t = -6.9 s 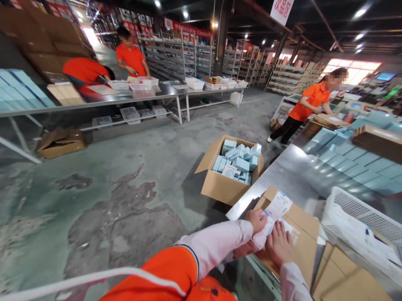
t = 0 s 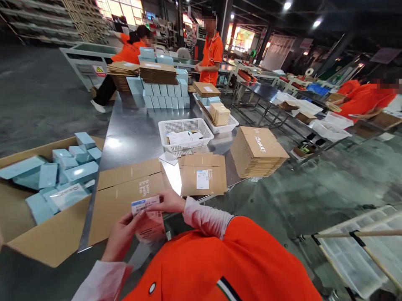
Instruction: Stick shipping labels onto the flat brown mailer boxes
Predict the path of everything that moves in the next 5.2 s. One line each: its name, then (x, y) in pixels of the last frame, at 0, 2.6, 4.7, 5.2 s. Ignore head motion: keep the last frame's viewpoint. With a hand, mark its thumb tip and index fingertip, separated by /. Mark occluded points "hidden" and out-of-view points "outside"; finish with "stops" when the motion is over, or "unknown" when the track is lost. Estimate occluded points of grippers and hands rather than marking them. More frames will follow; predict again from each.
strip of white shipping labels: (148, 219) (118, 206) hidden (137, 228)
flat brown mailer box: (126, 196) (193, 171) hidden hidden
flat brown mailer box: hidden (141, 189) (190, 170) (198, 175)
left hand: (146, 210)/(146, 210) (126, 203)/(131, 210) unknown
right hand: (143, 214)/(146, 207) (197, 177)/(202, 170) (202, 175)/(207, 168) (133, 221)/(132, 213)

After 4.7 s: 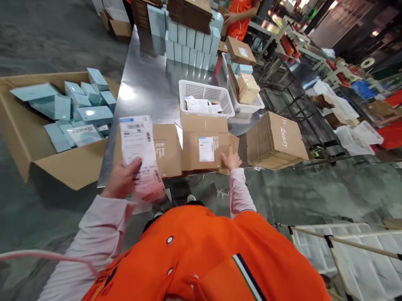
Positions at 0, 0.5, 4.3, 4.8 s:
strip of white shipping labels: hidden (153, 185) (129, 181) (152, 166)
flat brown mailer box: (205, 144) (212, 151) (212, 151) hidden
flat brown mailer box: (160, 150) (160, 150) (145, 154) (212, 150)
right hand: (216, 153)/(223, 147) (149, 178)/(148, 171) (168, 166)/(173, 160) (212, 155)/(218, 149)

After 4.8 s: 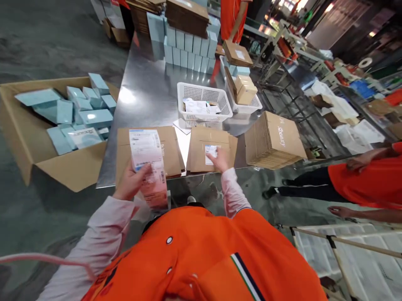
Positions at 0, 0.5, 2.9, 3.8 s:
strip of white shipping labels: (150, 166) (155, 187) hidden (176, 189)
left hand: (155, 163)/(149, 159) (150, 174)/(149, 176) unknown
right hand: (210, 154)/(216, 149) (151, 175)/(152, 170) unknown

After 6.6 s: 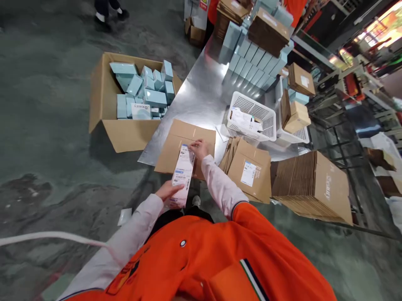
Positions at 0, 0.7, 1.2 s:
strip of white shipping labels: (181, 182) (170, 165) hidden
flat brown mailer box: (185, 149) (190, 152) (250, 157)
left hand: (187, 186)/(185, 184) (173, 148)/(171, 152) unknown
right hand: (189, 147)/(191, 147) (204, 169)/(209, 163) (264, 169)/(262, 166)

